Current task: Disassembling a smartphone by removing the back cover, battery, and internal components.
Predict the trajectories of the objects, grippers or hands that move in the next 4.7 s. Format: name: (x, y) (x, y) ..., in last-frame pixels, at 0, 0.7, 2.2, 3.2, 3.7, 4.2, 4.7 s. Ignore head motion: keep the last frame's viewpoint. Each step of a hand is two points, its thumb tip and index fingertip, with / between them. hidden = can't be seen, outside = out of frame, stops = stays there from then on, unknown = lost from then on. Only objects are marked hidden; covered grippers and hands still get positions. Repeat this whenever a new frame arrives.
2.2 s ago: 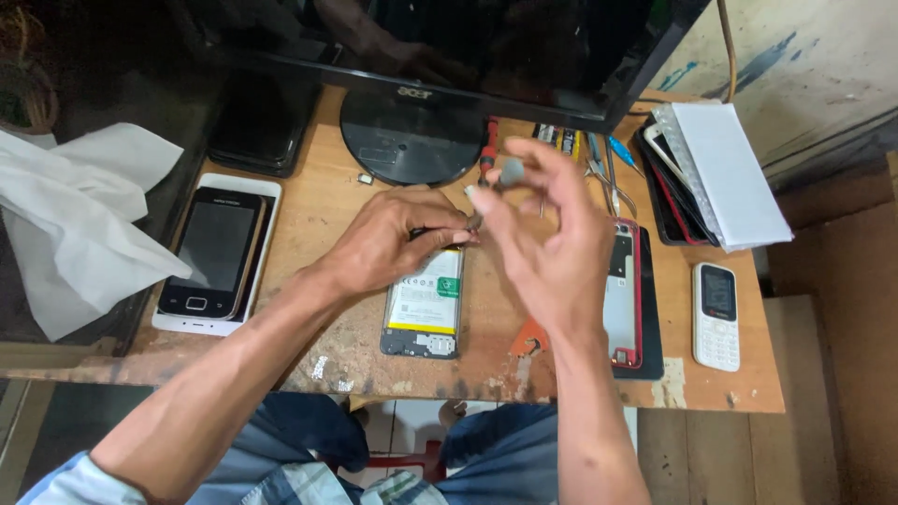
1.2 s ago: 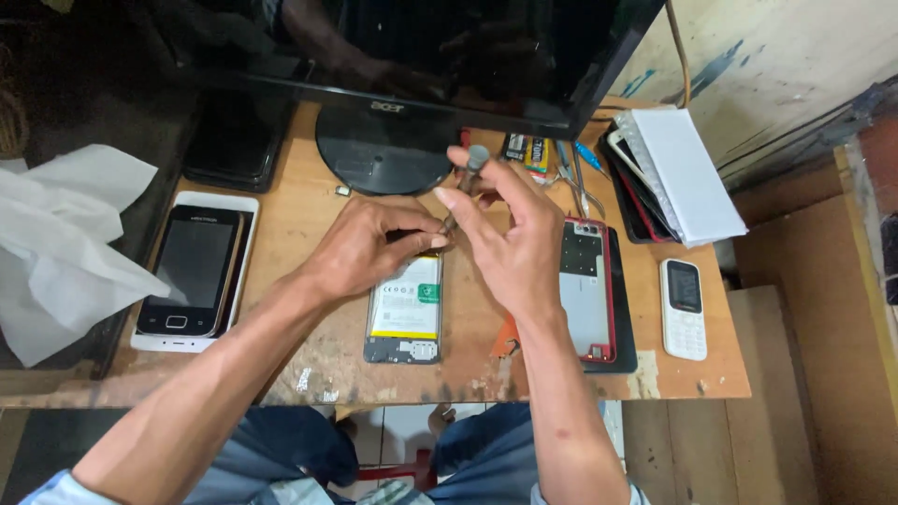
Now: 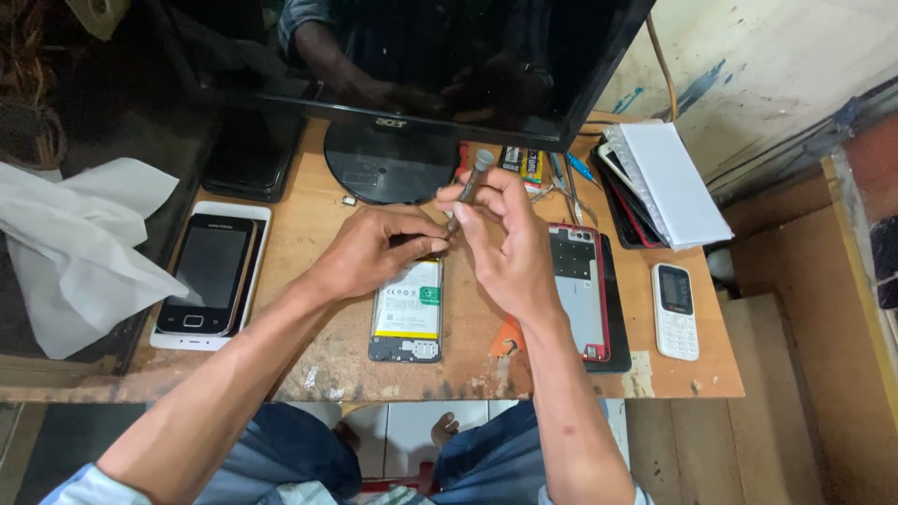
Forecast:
brown precision screwdriver with grey cap: (467, 191) (461, 203) (475, 192) (487, 184) stops
left hand: (441, 245)/(454, 241) (438, 248)/(448, 244) (430, 252)/(444, 246) (340, 193)/(344, 185) (349, 198)/(347, 196) (348, 212)/(351, 207) (342, 217)/(340, 215)
right hand: (457, 209)/(460, 177) (434, 219)/(446, 194) (474, 209)/(484, 172) (479, 198)/(502, 169) (480, 199)/(499, 173) stops

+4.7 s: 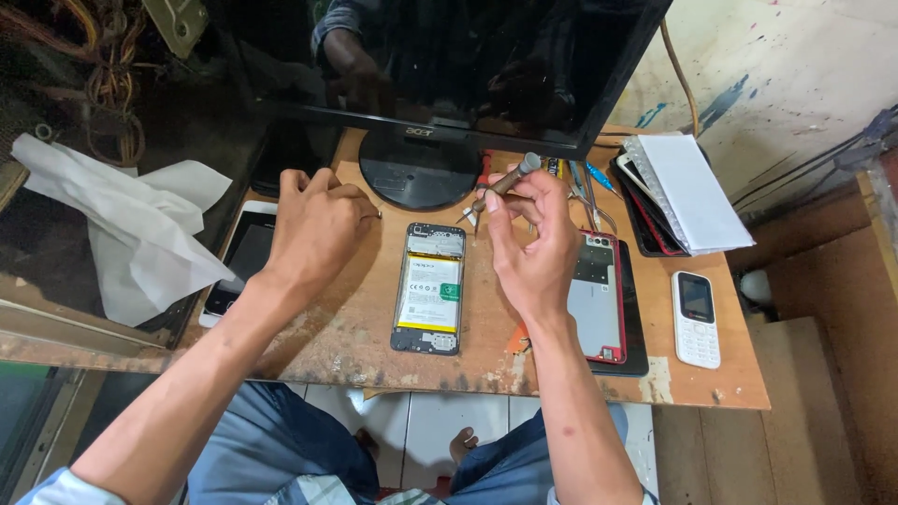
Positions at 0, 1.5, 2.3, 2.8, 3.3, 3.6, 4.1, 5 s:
brown precision screwdriver with grey cap: (500, 185) (500, 180) (493, 180) (492, 179) (491, 182) (477, 172) (486, 172) (486, 177)
left hand: (371, 219)/(370, 217) (433, 220)/(456, 213) (427, 215)/(459, 207) (425, 212)/(453, 205) (423, 212)/(446, 204) (451, 217)/(469, 205) (457, 215)/(474, 215) (459, 224)/(474, 219)
right hand: (493, 198)/(514, 176) (496, 197)/(514, 175) (489, 198)/(505, 170) (490, 196)/(502, 161) (478, 200)/(502, 174) (463, 192)/(481, 175) (466, 189)/(488, 182) (460, 195)/(484, 168)

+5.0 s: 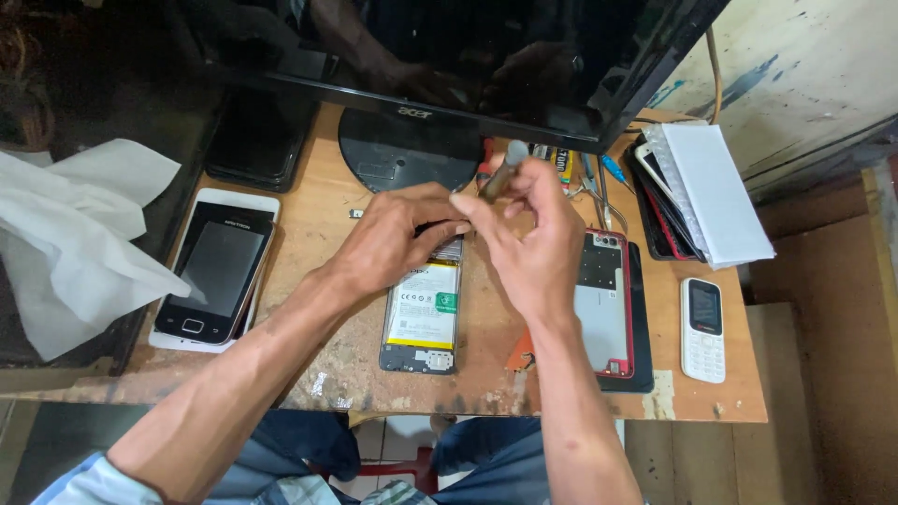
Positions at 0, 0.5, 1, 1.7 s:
right hand: (465, 203)/(494, 170) (486, 203)/(472, 164) (465, 197)/(468, 171) (473, 198)/(467, 166)

